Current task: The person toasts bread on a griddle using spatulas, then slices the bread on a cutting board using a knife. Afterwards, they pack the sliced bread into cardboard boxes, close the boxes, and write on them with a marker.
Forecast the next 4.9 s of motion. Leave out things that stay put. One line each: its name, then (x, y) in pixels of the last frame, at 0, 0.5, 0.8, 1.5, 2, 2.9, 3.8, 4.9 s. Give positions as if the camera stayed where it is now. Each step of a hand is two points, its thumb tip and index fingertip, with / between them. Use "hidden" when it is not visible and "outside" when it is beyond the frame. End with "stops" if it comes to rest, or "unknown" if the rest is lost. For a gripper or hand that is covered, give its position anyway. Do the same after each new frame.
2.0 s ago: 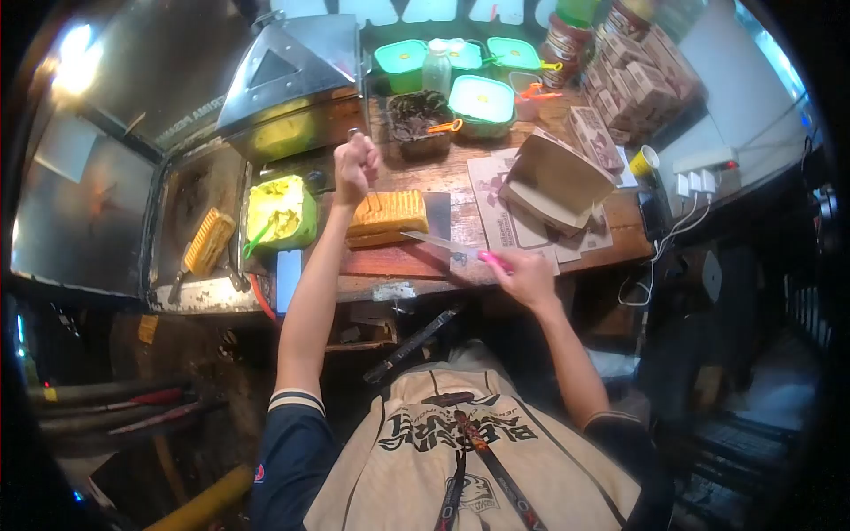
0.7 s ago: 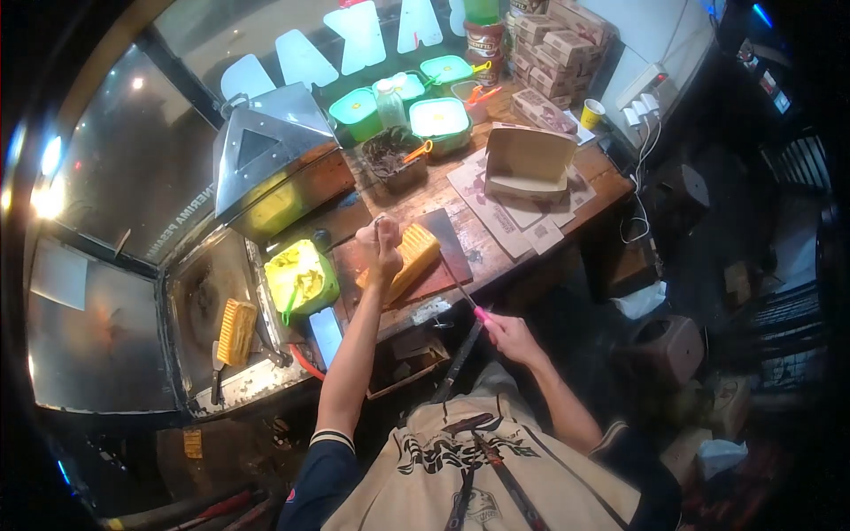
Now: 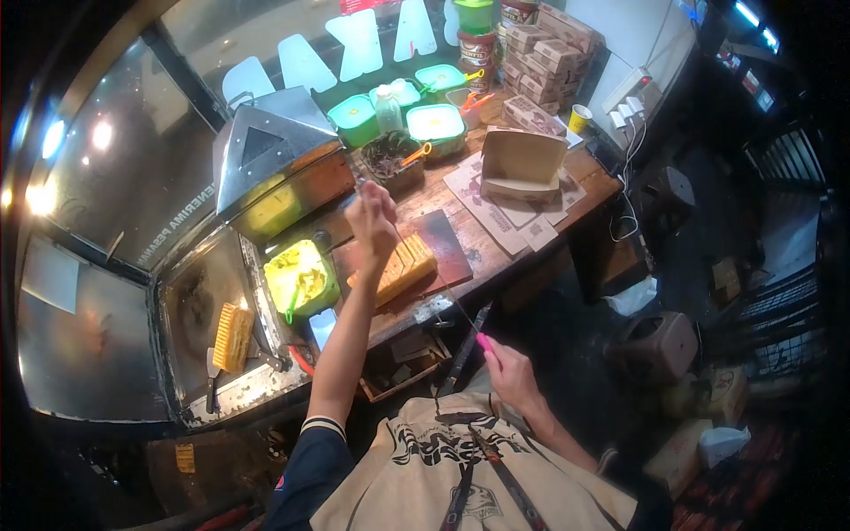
pink-handled knife: (471, 325) (444, 292) (446, 287) (429, 279) (454, 311) (433, 305) (425, 295) (441, 320)
two-pronged metal fork: (384, 218) (396, 223) (395, 219) (397, 225) (398, 229) (378, 232) (383, 233) (356, 236)
left hand: (362, 187)/(386, 209) (382, 195)/(398, 220) (383, 194)/(399, 216) (389, 201)/(403, 221) (395, 205)/(407, 229) (363, 205)/(382, 226) (365, 202)/(382, 224) (328, 207)/(355, 225)
right hand: (489, 352)/(486, 335) (457, 309)/(456, 300) (457, 301)/(458, 305) (444, 298)/(440, 288) (472, 332)/(467, 317) (455, 336)/(452, 321) (439, 314)/(437, 306) (470, 357)/(468, 339)

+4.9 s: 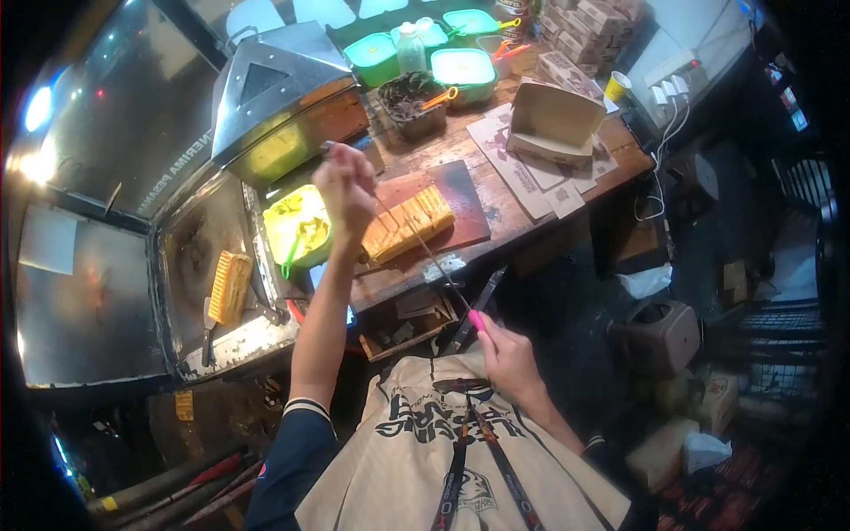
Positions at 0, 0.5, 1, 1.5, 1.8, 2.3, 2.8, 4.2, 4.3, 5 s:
pink-handled knife: (454, 288) (407, 243) (407, 240) (419, 261) (406, 249) (435, 281) (403, 284) (414, 279) (399, 263) (435, 273)
two-pronged metal fork: (364, 187) (377, 195) (377, 190) (377, 191) (375, 191) (379, 206) (352, 208) (355, 209) stops
left hand: (331, 151)/(363, 173) (362, 168)/(383, 188) (359, 160)/(381, 184) (362, 163)/(383, 187) (364, 165)/(383, 192) (357, 166)/(374, 193) (338, 183)/(360, 204) stops
right hand: (482, 333)/(481, 312) (425, 268)/(424, 262) (423, 268)/(422, 260) (436, 285)/(433, 269) (423, 278)/(421, 261) (469, 321)/(466, 301) (435, 318)/(433, 300) (429, 304)/(426, 287) (417, 290)/(415, 272) (485, 318)/(480, 297)

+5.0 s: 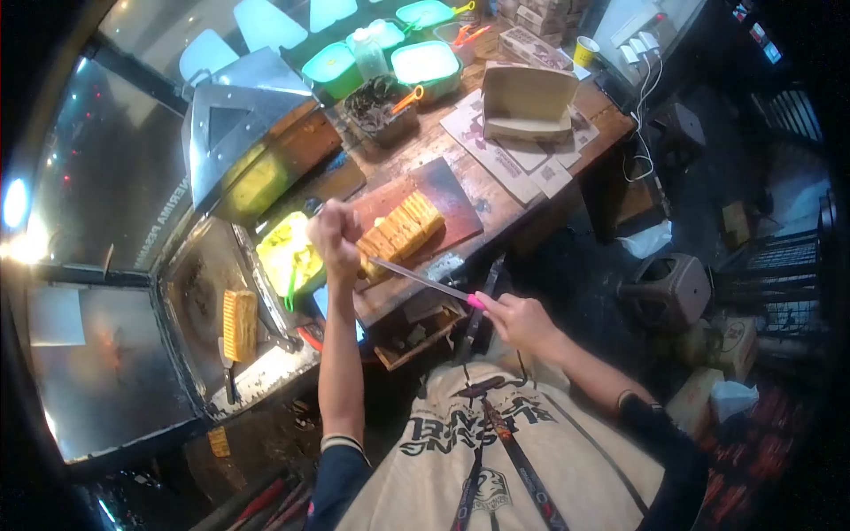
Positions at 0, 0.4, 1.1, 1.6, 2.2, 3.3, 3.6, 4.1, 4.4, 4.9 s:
pink-handled knife: (432, 284) (519, 197) (448, 212) (578, 136) (611, 123) (413, 211) stops
two-pronged metal fork: (345, 240) (296, 262) (366, 211) (500, 48) (593, 106) (477, 205) (507, 188) (515, 174) (487, 200) (209, 430)
toasted bread loaf: (398, 234) (398, 234) (421, 211) (541, 98) (530, 90) stops
printed cardboard box: (535, 50) (535, 50) (535, 50) (535, 50) (535, 50) (531, 45) (548, 4) (544, 125) (538, 128) (532, 135)
left hand: (318, 211)/(345, 225) (267, 258)/(297, 256) (316, 199)/(346, 209) (471, 25)/(480, 42) (599, 99)/(594, 98) (473, 182)/(480, 196) (508, 166)/(511, 178) (520, 179)/(515, 170) (497, 194)/(488, 195) (201, 437)/(221, 403)
right hand: (490, 315)/(482, 295) (569, 192)/(560, 178) (471, 185)/(490, 193) (581, 115)/(591, 130) (632, 114)/(644, 123) (541, 46)/(544, 41) (583, 11)/(578, 6) (603, 86)/(572, 93) (577, 101)/(555, 96) (465, 201)/(451, 183)

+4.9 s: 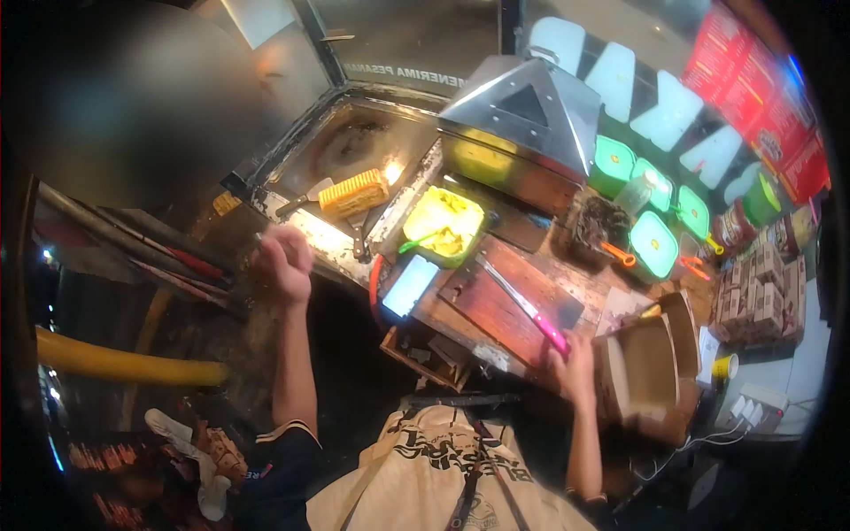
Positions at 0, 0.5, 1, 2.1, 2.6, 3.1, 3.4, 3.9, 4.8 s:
pink-handled knife: (527, 307) (500, 361) (371, 261) (480, 396) (504, 368) (511, 323) (511, 316) (516, 323) (535, 385)
two-pronged metal fork: (270, 243) (290, 139) (313, 157) (458, 317) (572, 289) (581, 284) (574, 285) (571, 291) (570, 291)
toasted bread loaf: (353, 194) (353, 194) (352, 194) (476, 318) (541, 314) stops
left hand: (261, 241)/(299, 242) (277, 122)/(301, 132) (300, 123)/(319, 136) (446, 302)/(463, 325) (595, 245)/(583, 282) (607, 240)/(593, 277) (605, 242)/(589, 278) (605, 255)/(586, 288) (603, 252)/(586, 285)
right hand: (560, 353)/(570, 334) (503, 400)/(510, 384) (362, 286)/(371, 283) (487, 439)/(489, 422) (517, 421)/(526, 413) (528, 367)/(534, 361) (518, 354)/(525, 348) (520, 365)/(524, 361) (536, 436)/(543, 431)

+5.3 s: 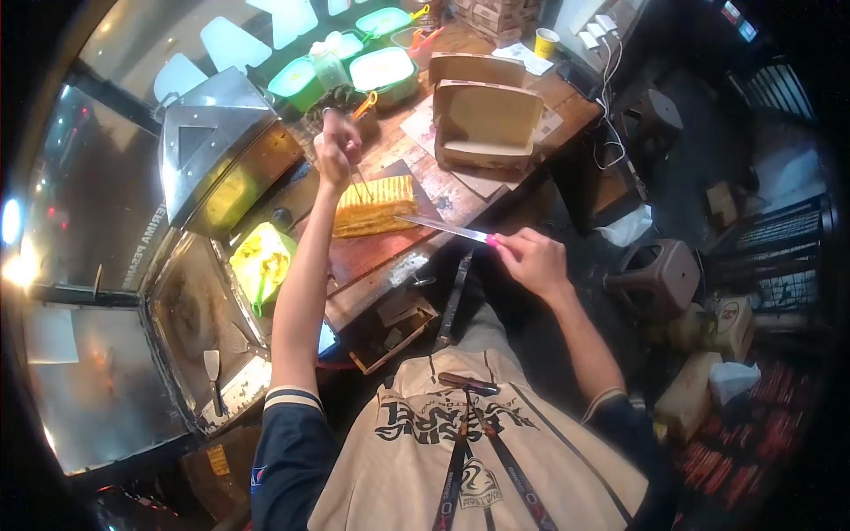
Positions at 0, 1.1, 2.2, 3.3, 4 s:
pink-handled knife: (460, 231) (472, 222) (409, 224) (453, 233) (449, 247)
right hand: (508, 247)/(506, 239) (514, 230)/(513, 225) (459, 226)/(459, 222) (499, 241)/(496, 233) (496, 252)/(493, 243)

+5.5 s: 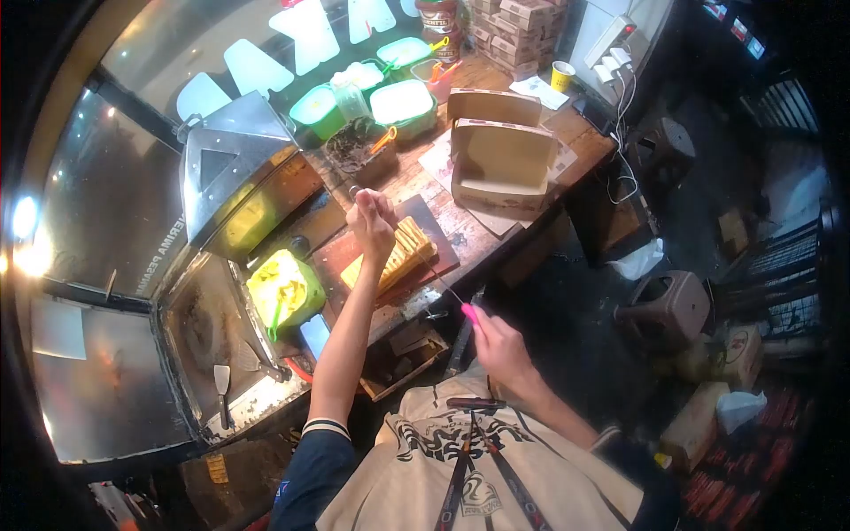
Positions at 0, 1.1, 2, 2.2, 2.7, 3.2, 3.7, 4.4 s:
pink-handled knife: (454, 295) (444, 283) (433, 274) (430, 270) (436, 278) (447, 286) (434, 276) (456, 238)
left hand: (356, 194)/(382, 210) (351, 199)/(377, 212) (357, 204)/(383, 214) (357, 207)/(383, 217) (331, 183)/(363, 195) (365, 189)/(389, 204) (368, 200)/(389, 210) (372, 192)/(395, 210)
right hand: (480, 330)/(478, 308) (465, 303)/(462, 293) (462, 307)/(457, 290) (457, 300)/(455, 283) (459, 305)/(457, 288) (468, 313)/(464, 295) (461, 309)/(458, 290) (488, 260)/(481, 248)

